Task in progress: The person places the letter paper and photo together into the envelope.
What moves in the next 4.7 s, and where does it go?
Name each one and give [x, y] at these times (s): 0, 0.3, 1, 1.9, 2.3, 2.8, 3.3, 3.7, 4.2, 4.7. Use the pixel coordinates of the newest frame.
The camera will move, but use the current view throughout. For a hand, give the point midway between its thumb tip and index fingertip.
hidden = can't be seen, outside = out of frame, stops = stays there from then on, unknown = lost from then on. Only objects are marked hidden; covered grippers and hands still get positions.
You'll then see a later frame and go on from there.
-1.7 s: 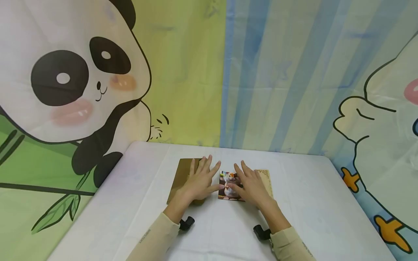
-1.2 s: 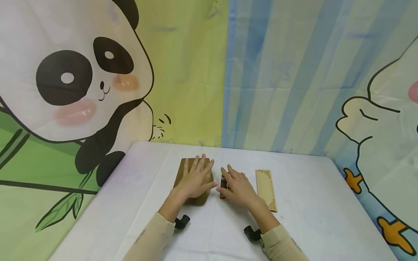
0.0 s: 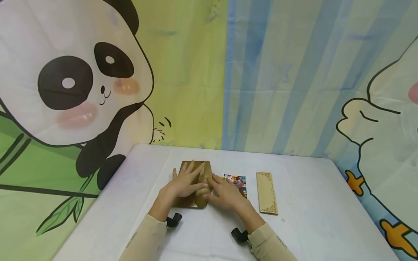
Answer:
left hand: [203, 175] [200, 177] [198, 181] [191, 193] stops
right hand: [204, 187] [203, 191] [204, 193] [204, 193] [204, 193] [208, 188] [216, 183] [227, 183] [229, 183] [232, 179]

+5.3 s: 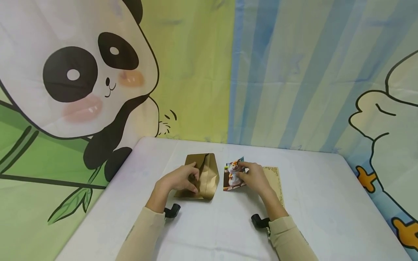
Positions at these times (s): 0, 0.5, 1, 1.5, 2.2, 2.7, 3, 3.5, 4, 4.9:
colorful cartoon animal photo: [234, 175] [228, 165] [221, 168] [213, 175] [210, 177] [206, 177] [205, 177] [203, 178] stops
right hand: [236, 169] [235, 162] [229, 165] [220, 171] [215, 172] [212, 173] [211, 174] [209, 175] [206, 175] [203, 177]

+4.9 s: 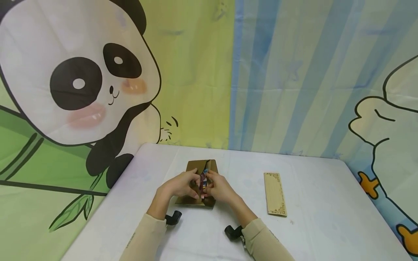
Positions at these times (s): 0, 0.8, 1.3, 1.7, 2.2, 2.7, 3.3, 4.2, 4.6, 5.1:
folded beige letter paper: [275, 194] [275, 194] [275, 194] [275, 194] [275, 194] [275, 194] [273, 191] [255, 178] [243, 176] [229, 179]
right hand: [205, 183] [207, 181] [220, 176] [234, 172] [246, 172] [261, 176] [266, 180] [257, 169] [245, 169] [232, 172]

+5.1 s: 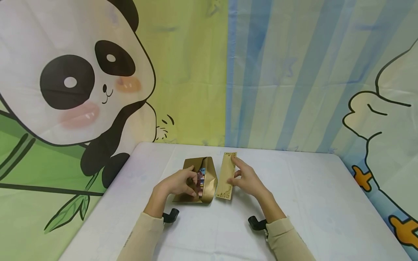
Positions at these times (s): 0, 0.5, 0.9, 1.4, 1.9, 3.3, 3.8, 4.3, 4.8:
folded beige letter paper: [226, 176] [217, 177] [211, 178] [209, 180] [207, 180] [203, 180] [202, 180] stops
right hand: [228, 169] [220, 171] [213, 172] [211, 173] [208, 175] [204, 182] [202, 183] stops

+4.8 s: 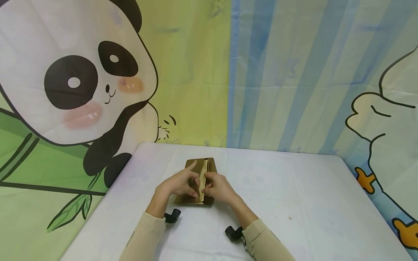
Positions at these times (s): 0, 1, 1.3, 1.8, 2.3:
right hand: [201, 183] [199, 185] [198, 187] [198, 186] [215, 178]

